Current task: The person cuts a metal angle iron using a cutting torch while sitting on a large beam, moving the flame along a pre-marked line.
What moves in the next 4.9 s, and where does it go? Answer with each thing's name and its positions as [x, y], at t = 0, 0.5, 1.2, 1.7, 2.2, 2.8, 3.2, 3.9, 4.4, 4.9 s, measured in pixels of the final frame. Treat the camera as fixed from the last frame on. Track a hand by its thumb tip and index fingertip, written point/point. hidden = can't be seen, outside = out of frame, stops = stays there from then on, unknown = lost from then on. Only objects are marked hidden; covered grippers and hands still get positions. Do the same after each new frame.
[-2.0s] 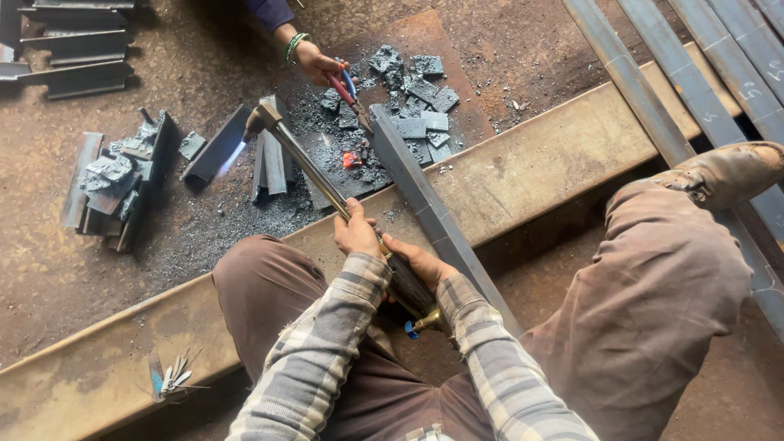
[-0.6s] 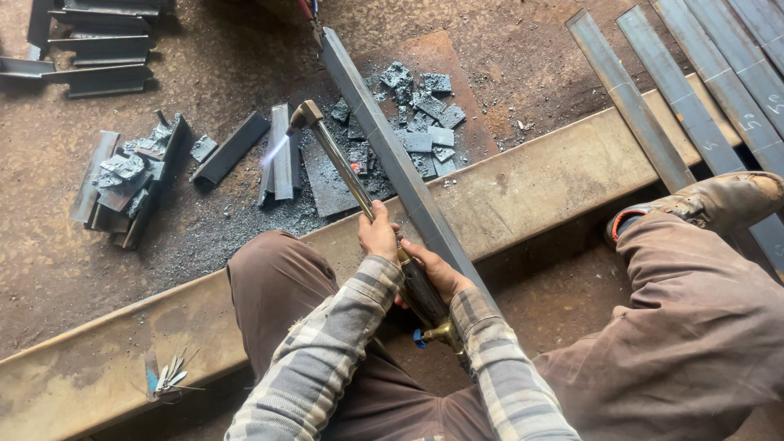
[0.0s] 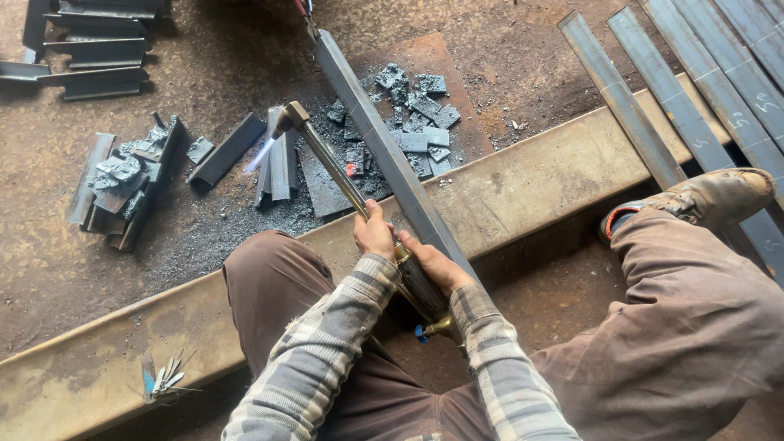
right hand: [405, 234]/[396, 264] [513, 193]/[458, 200] [505, 195]/[449, 200] [500, 197]/[446, 203] [495, 198]/[443, 205] [492, 199]/[441, 206] [491, 198]/[440, 206] [478, 198]/[441, 209] [427, 270]/[460, 254] [444, 294]/[475, 270]

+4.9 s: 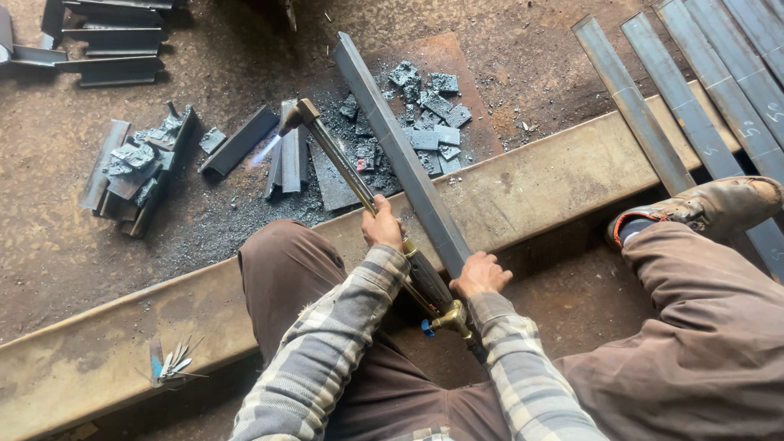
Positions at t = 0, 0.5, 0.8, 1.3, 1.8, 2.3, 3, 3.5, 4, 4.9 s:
brass gas cutting torch: [383, 224] [390, 222] [383, 224] [390, 227] [390, 223] [414, 212] [402, 217] [395, 225] [429, 216] [432, 216]
long steel angle iron: [424, 198] [428, 216] [429, 213] [427, 215] [422, 203] [425, 204] [428, 208] [425, 210] [418, 202] [418, 202]
left hand: [378, 195]/[388, 208] [385, 192]/[394, 206] [377, 193]/[387, 205] [385, 194]/[395, 207] [386, 193]/[395, 203] [413, 190]/[426, 200] [398, 186]/[409, 202] [392, 195]/[403, 206] [431, 186]/[439, 206] [418, 191]/[438, 204]
right hand: [451, 285]/[483, 263] [449, 267]/[476, 261] [457, 289]/[488, 275] [458, 308]/[482, 291] [454, 243]/[481, 244] [442, 232]/[415, 255] [455, 283]/[480, 293] [450, 249]/[486, 255] [453, 239]/[426, 272] [481, 248]/[471, 285]

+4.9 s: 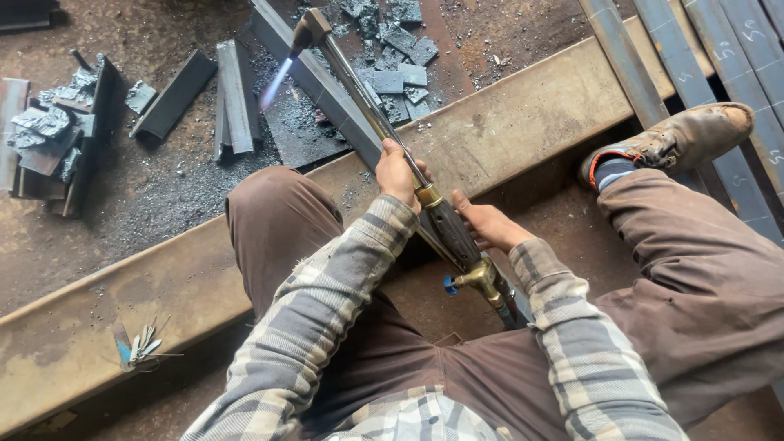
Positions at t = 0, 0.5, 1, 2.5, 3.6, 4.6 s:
brass gas cutting torch: [402, 167] [402, 174] [401, 292] [444, 201] [447, 198] [470, 218]
left hand: [385, 140]/[407, 153] [377, 149]/[400, 163] [388, 265]/[408, 275] [411, 177]/[438, 183] [431, 170]/[451, 185] [470, 201]/[473, 209]
right hand: [456, 197]/[447, 235] [509, 223]/[516, 204] [605, 312]/[606, 304] [554, 315]/[556, 312] outside [494, 227]/[467, 264]

